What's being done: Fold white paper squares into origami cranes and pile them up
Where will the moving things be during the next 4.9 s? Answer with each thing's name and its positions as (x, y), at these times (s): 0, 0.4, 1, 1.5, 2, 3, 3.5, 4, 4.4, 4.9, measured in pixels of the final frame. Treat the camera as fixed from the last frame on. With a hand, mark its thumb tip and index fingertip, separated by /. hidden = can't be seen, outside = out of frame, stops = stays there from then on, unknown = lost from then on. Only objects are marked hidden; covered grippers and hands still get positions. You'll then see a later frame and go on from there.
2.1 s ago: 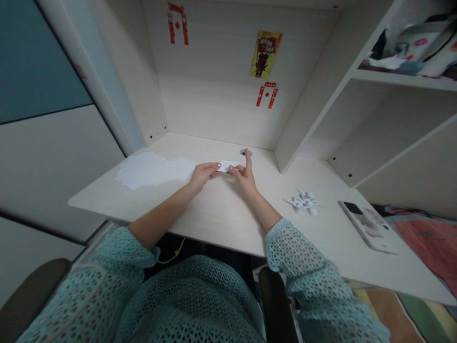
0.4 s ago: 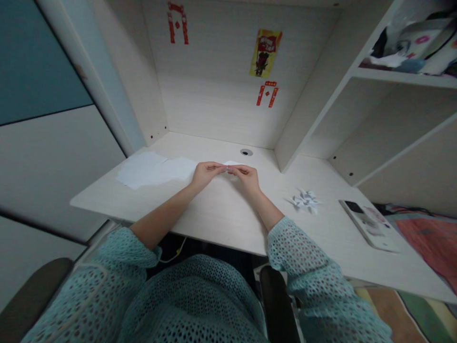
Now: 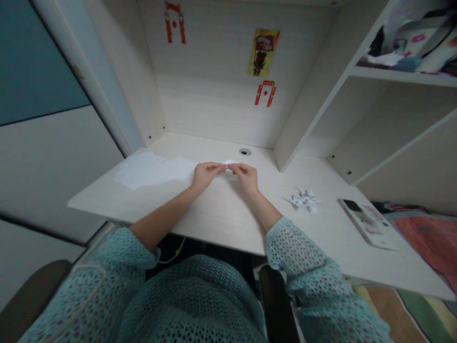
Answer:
right hand: (231, 166)/(229, 168) (231, 166)/(229, 166) (231, 166)/(229, 166) (233, 165)/(231, 164) (230, 167)/(230, 166) (232, 166)/(231, 163) (232, 166)/(231, 163) (233, 166)/(233, 163) (235, 165)/(241, 168) (231, 166)/(242, 172)

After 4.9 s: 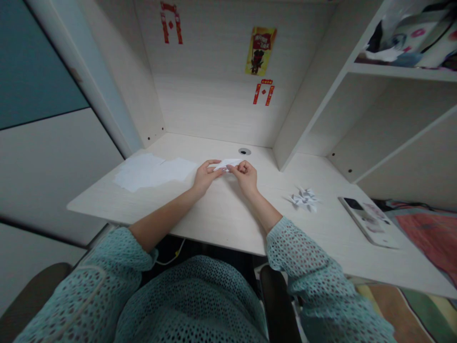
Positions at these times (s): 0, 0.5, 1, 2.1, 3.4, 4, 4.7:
left hand: (226, 170)/(220, 163) (227, 172)/(225, 163) (227, 173)/(225, 163) (228, 173)/(227, 173) (223, 168)/(222, 159) (224, 168)/(222, 167) (222, 164)/(221, 165)
right hand: (230, 166)/(241, 172) (235, 164)/(246, 171) (229, 168)/(243, 167) (233, 168)/(230, 164) stops

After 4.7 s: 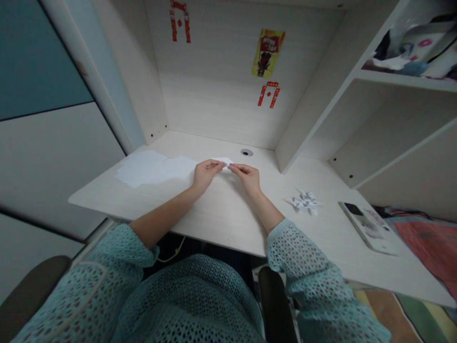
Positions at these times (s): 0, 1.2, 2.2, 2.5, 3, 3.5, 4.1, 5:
left hand: (225, 164)/(223, 165) (224, 164)/(222, 164) (225, 166)/(211, 169) (226, 167)/(211, 169) (226, 165)/(211, 168) stops

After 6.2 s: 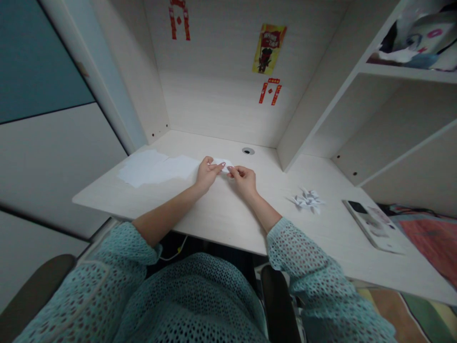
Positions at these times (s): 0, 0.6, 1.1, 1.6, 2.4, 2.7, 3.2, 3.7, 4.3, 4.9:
left hand: (226, 165)/(213, 163) (229, 170)/(229, 162) (226, 167)/(228, 163) (227, 165)/(227, 164) (225, 163)/(226, 160) stops
right hand: (230, 167)/(228, 173) (232, 169)/(231, 163) (231, 168)/(230, 165) (231, 167)/(230, 166) (231, 167)/(231, 165) (231, 167)/(230, 165) (231, 167)/(231, 165) stops

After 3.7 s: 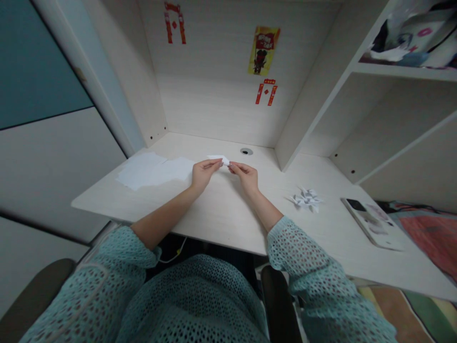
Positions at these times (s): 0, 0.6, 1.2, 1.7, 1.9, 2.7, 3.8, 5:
left hand: (222, 164)/(222, 160) (223, 164)/(222, 160) (222, 164)/(222, 160) (223, 163)/(222, 160) (221, 163)/(220, 158) (224, 167)/(219, 168) (220, 163)/(211, 166) (225, 168)/(222, 164)

